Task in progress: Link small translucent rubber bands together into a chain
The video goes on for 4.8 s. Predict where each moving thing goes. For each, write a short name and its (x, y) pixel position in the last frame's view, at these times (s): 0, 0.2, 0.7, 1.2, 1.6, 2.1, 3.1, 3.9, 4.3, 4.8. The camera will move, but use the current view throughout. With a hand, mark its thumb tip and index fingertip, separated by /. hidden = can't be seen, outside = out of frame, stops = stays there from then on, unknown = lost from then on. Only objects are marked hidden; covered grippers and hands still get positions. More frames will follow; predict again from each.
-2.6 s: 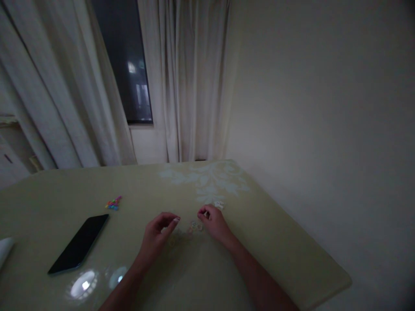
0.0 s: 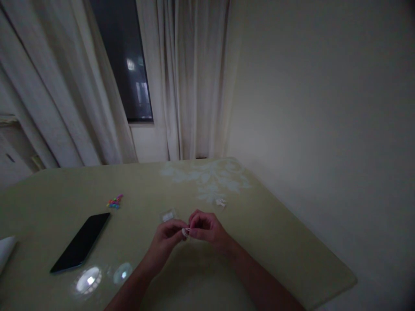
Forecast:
bunch of white rubber bands: (185, 232) (184, 233) (186, 236) (186, 239) (187, 240) (186, 236) (170, 215) stops
left hand: (189, 230)/(187, 232) (187, 232)/(185, 234) (190, 234)/(188, 238) (189, 239)/(186, 243) (188, 243)/(186, 242) (189, 236)/(189, 236) (154, 230)/(166, 223) (157, 227)/(169, 218) (164, 227)/(176, 220) (173, 234)/(179, 235)
right hand: (190, 234)/(193, 232) (191, 237)/(194, 235) (190, 239)/(192, 236) (192, 240)/(194, 238) (191, 244)/(193, 239) (189, 242)/(192, 238) (195, 222)/(195, 223) (193, 235)/(191, 233) (193, 240)/(190, 238) (199, 239)/(199, 240)

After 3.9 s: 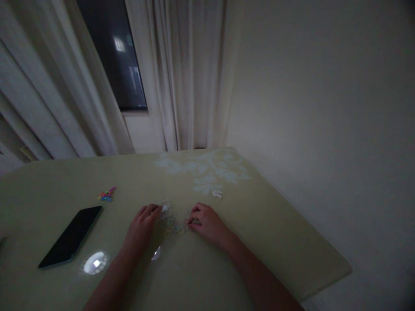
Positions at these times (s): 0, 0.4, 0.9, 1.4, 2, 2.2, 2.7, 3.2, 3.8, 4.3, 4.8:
left hand: (151, 218)/(164, 209) (159, 219)/(171, 212) (169, 225)/(175, 226) (173, 220)/(177, 222) (181, 219)/(187, 217) (181, 220)/(186, 218) (178, 217)/(180, 215) (180, 218)/(183, 215) (177, 217)/(184, 214) (179, 218)/(184, 215) (177, 216)/(178, 214)
right hand: (188, 226)/(186, 224) (188, 230)/(186, 229) (195, 230)/(195, 230) (198, 212)/(198, 212) (186, 219)/(188, 220) (183, 219)/(186, 221) (191, 214)/(189, 211) (192, 211)/(191, 213) (193, 212)/(191, 214) (188, 210)/(188, 212) (184, 216)/(184, 216)

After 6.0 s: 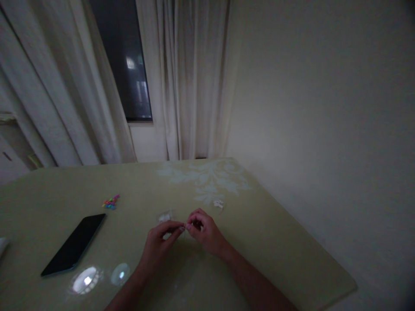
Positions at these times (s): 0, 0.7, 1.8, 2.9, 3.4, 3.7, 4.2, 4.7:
bunch of pink rubber bands: (184, 227) (182, 227) (182, 224) (165, 214) (166, 215) (166, 215) (166, 215) hidden
left hand: (182, 228)/(184, 226) (181, 227)/(182, 226) (179, 224)/(180, 223) (157, 227)/(165, 215) (159, 224)/(168, 220) (167, 236)/(172, 241) (166, 244)/(171, 249) (163, 219)/(168, 212)
right hand: (186, 226)/(187, 227) (201, 217)/(199, 218) (185, 224)/(187, 226) (193, 222)/(192, 221) (199, 221)/(196, 220) (195, 231)/(194, 229) stops

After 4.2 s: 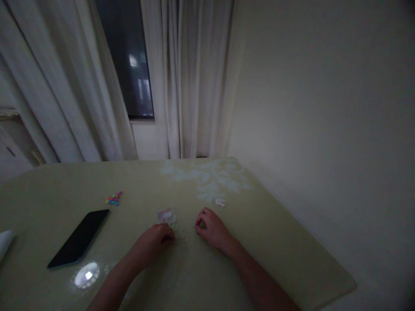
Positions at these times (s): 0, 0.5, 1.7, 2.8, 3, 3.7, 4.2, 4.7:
small clear plastic compartment box: (167, 215) (170, 216) hidden hidden hidden hidden hidden (164, 235)
left hand: (168, 241)/(173, 245) (166, 216)/(170, 210) (160, 233)/(161, 237) (162, 231)/(162, 235) (161, 232)/(162, 234) (159, 235)/(160, 236) (163, 229)/(163, 235) (163, 218)/(161, 222)

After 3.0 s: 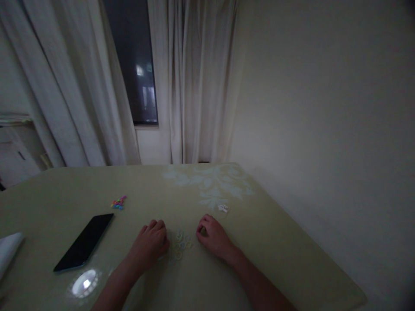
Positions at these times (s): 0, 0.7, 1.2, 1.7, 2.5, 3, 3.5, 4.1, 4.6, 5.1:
bunch of yellow rubber bands: hidden hidden hidden hidden hidden hidden (177, 250) (186, 236) (189, 231) (186, 227)
left hand: (164, 238)/(165, 240) (162, 241)/(163, 243) (166, 235)/(165, 241) (166, 224)/(164, 228) (161, 229)/(162, 233) (174, 240)/(175, 245) (173, 245)/(175, 252) (185, 233)/(182, 239) (184, 233)/(191, 230) (183, 230)/(185, 229)
right hand: (199, 234)/(198, 234) (199, 235)/(197, 235) (199, 234)/(197, 234) (199, 234)/(198, 234) (200, 231)/(199, 232) (204, 226)/(203, 226) (200, 236)/(199, 237) (195, 227)/(196, 229) (191, 229)/(192, 233) (187, 236)/(189, 236)

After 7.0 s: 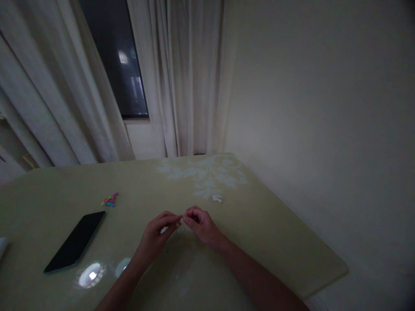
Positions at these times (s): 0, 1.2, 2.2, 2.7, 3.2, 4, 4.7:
bunch of yellow rubber bands: (181, 219) (164, 211) (172, 218) (172, 217) (168, 215) (168, 214) (168, 221)
left hand: (177, 222)/(183, 219) (163, 212)/(165, 210) (171, 218)/(174, 217) (171, 218)/(174, 216) (168, 215)/(169, 213) (169, 215)/(171, 214) (158, 227)/(171, 222)
right hand: (184, 217)/(185, 221) (187, 226)/(186, 225) (191, 225)/(190, 223) (193, 225)/(191, 224) (192, 223)/(191, 224) (189, 212)/(190, 215) (199, 210)/(198, 209)

